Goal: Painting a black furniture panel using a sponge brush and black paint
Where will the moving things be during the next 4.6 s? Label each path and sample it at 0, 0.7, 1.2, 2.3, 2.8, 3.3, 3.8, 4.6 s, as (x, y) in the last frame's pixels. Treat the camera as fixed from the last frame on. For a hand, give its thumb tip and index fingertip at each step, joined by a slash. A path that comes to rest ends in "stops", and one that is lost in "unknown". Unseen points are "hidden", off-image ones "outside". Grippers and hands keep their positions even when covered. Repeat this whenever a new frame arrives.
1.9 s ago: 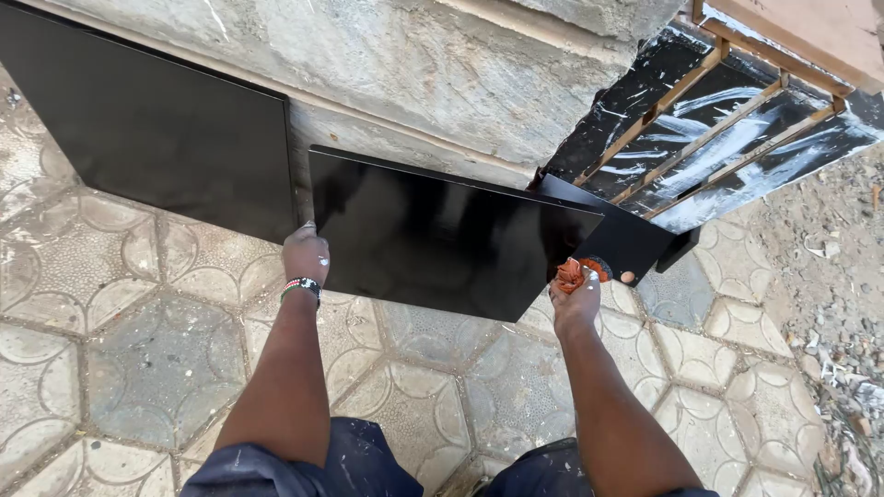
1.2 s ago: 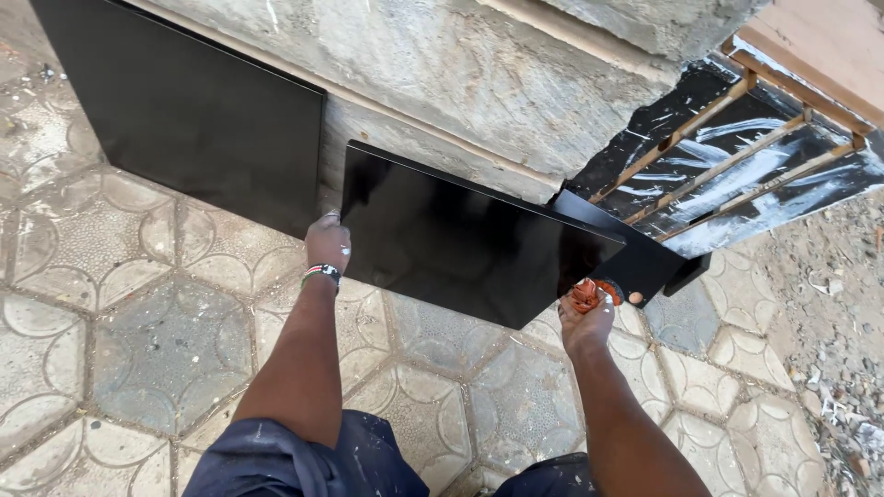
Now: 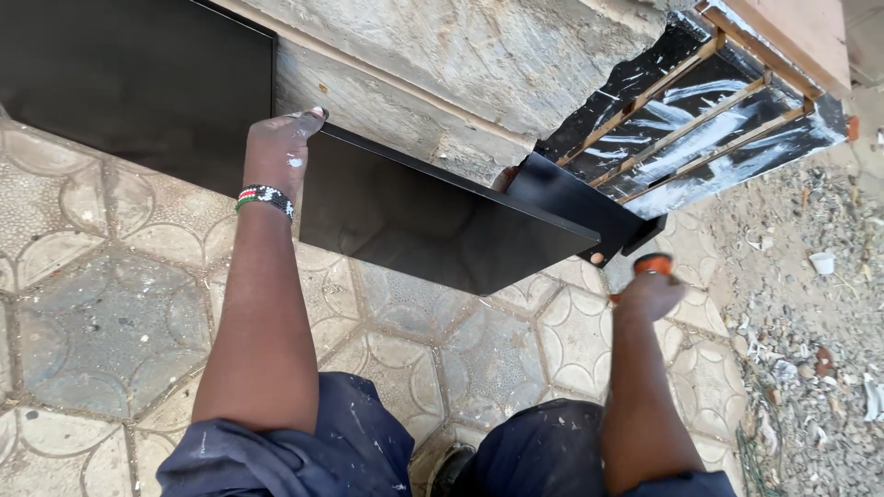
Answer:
large glossy black panel: (435, 218) (462, 226) (435, 215) (427, 226) (449, 218) (439, 202) (447, 198) (437, 194)
sponge applicator with orange cloth: (649, 268) (367, 139) (615, 240) (328, 130) (659, 144) (633, 208) (626, 196) (612, 195)
left hand: (320, 118)/(319, 130) (330, 117)/(327, 126) (330, 123)/(325, 129) (238, 101)/(327, 108) (231, 114)/(328, 117) (271, 84)/(334, 80) (296, 84)/(324, 77) (304, 93)/(320, 87)
right hand: (635, 287)/(644, 284) (374, 149)/(381, 139) (608, 232)/(610, 229) (327, 128)/(335, 124) (633, 156)/(666, 132) (640, 200)/(626, 206) (636, 193)/(625, 196) (621, 188)/(613, 182)

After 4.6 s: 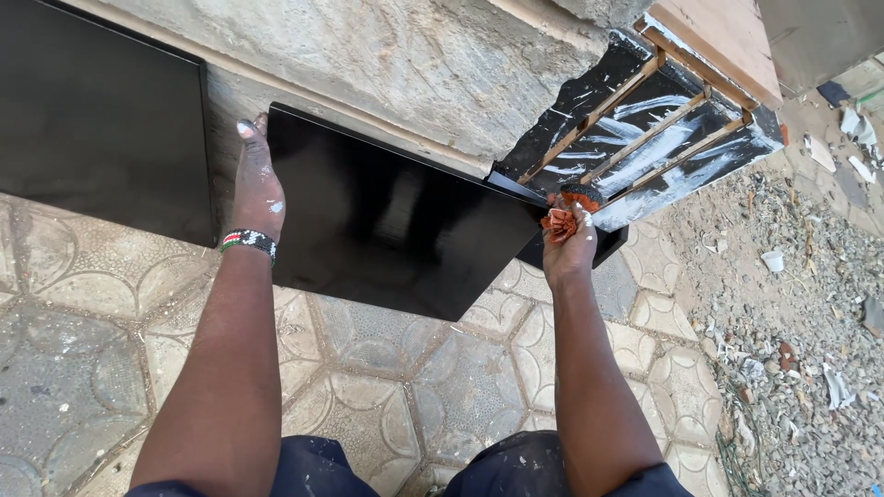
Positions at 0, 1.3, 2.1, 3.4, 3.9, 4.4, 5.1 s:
large glossy black panel: (396, 218) (401, 209) (520, 195) stops
small black rectangular panel: (536, 237) (536, 237) (536, 237) (536, 237) (536, 237) (536, 237) (575, 181)
sponge applicator with orange cloth: (568, 211) (556, 209) (482, 189) (578, 392) (740, 391) (602, 256) (570, 247)
left hand: (238, 123)/(260, 116) (266, 114)/(269, 107) (131, 108)/(198, 108) (464, 417)/(485, 456) (693, 384)/(686, 383) (603, 347)/(595, 333) (566, 281)/(560, 278)
right hand: (576, 204)/(568, 198) (551, 215)/(559, 211) (496, 188)/(497, 191) (595, 383)/(581, 372) (739, 404)/(732, 390) (607, 262)/(600, 263) (575, 249)/(564, 231)

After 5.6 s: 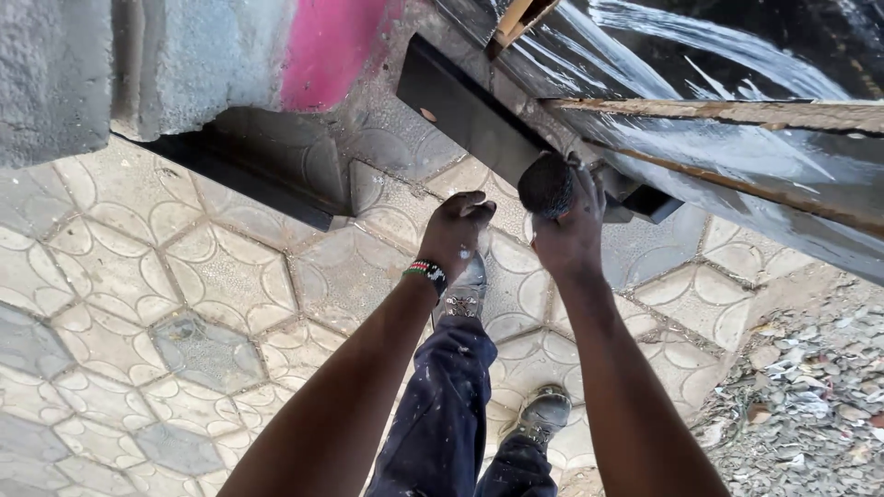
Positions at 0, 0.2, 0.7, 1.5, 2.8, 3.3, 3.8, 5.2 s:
small black rectangular panel: (490, 131) (499, 151) (467, 166) outside hidden hidden hidden hidden
sponge applicator with orange cloth: (546, 188) (532, 213) (526, 254) outside (384, 232) (362, 238) (359, 219) outside
left hand: (486, 200)/(485, 196) (488, 179)/(488, 180) (471, 181)/(481, 192) outside (323, 287)/(322, 276) (309, 279)/(311, 273) (306, 278)/(310, 269) outside
right hand: (539, 212)/(546, 172) (528, 234)/(527, 192) (515, 278)/(514, 263) outside (383, 234)/(391, 211) (374, 229)/(362, 225) (372, 225)/(366, 219) outside

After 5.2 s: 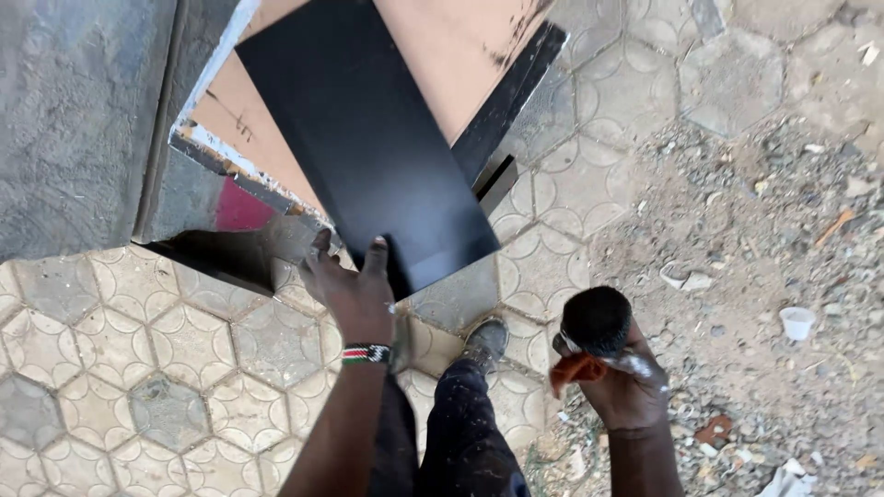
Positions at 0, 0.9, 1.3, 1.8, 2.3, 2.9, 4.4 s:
small black rectangular panel: (367, 145) (395, 91) outside outside (385, 5) (399, 40) outside
sponge applicator with orange cloth: (591, 335) (504, 68) outside outside outside outside outside
left hand: (380, 244)/(330, 228) (376, 147)/(360, 157) (471, 56)/(453, 92) outside (459, 5)/(439, 22) (419, 112)/(391, 137) outside
right hand: (603, 357)/(593, 304) (485, 81)/(494, 68) outside outside outside outside outside

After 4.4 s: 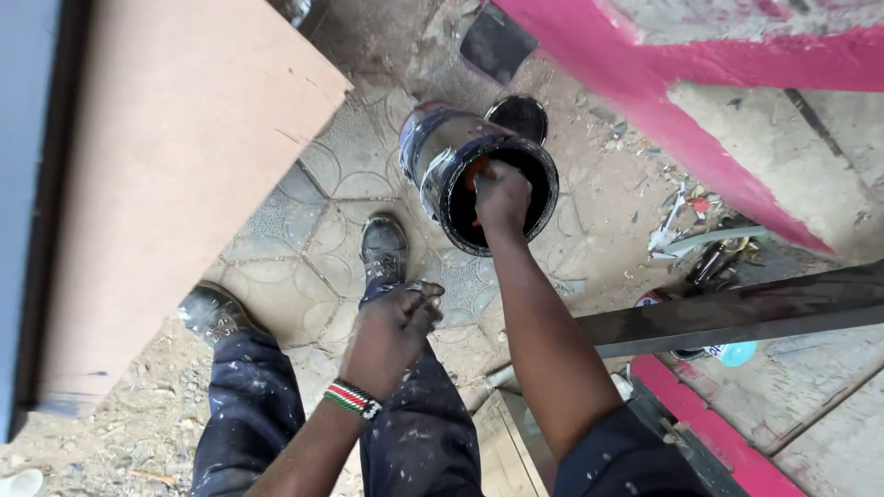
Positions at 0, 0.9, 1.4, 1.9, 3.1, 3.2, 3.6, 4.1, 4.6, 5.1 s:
small black rectangular panel: (30, 193) (30, 193) (30, 193) (30, 193) (30, 193) (30, 193) (30, 193) (57, 33) (145, 52) (125, 28)
sponge applicator with orange cloth: (478, 174) (497, 215) (497, 220) (496, 224) (488, 222) (502, 220) (422, 235) (54, 65) outside outside
left hand: (435, 304)/(441, 294) (442, 259)/(434, 228) (449, 258)/(441, 221) (447, 254)/(438, 219) (453, 262)/(445, 222) (449, 264)/(443, 225) (181, 412)/(215, 427) outside outside outside
right hand: (476, 171)/(484, 168) (496, 199)/(498, 198) (494, 200)/(496, 202) (495, 203)/(497, 207) (500, 202)/(493, 204) (509, 200)/(501, 212) (440, 218)/(402, 208) (69, 84)/(105, 99) outside (10, 448)/(1, 442)

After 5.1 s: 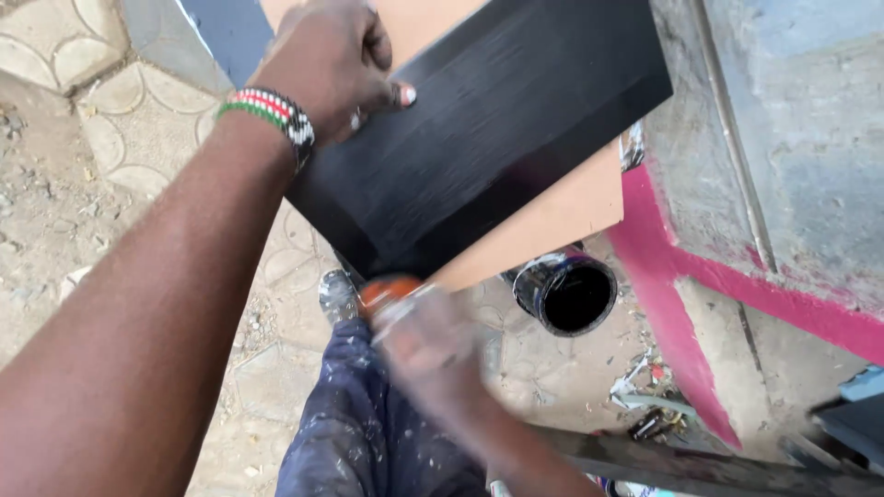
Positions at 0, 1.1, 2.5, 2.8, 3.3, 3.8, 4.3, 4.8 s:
small black rectangular panel: (477, 131) (476, 136) (497, 106) (478, 145) (388, 177) hidden hidden hidden
sponge applicator with orange cloth: (391, 295) (575, 98) (412, 139) (286, 391) (553, 308) (540, 290) (551, 312) (542, 300)
left hand: (412, 101)/(376, 73) (400, 75)/(376, 86) (402, 75)/(378, 88) (384, 50)/(380, 80) (521, 383)/(529, 375) (520, 360)/(514, 351) (528, 331)/(522, 317) (535, 325)/(530, 304)
right hand: (393, 314)/(398, 309) (584, 104)/(567, 111) (468, 157)/(435, 142) (319, 394)/(297, 366) (553, 305)/(555, 296) (547, 284)/(540, 277) (558, 305)/(557, 309) (548, 292)/(546, 291)

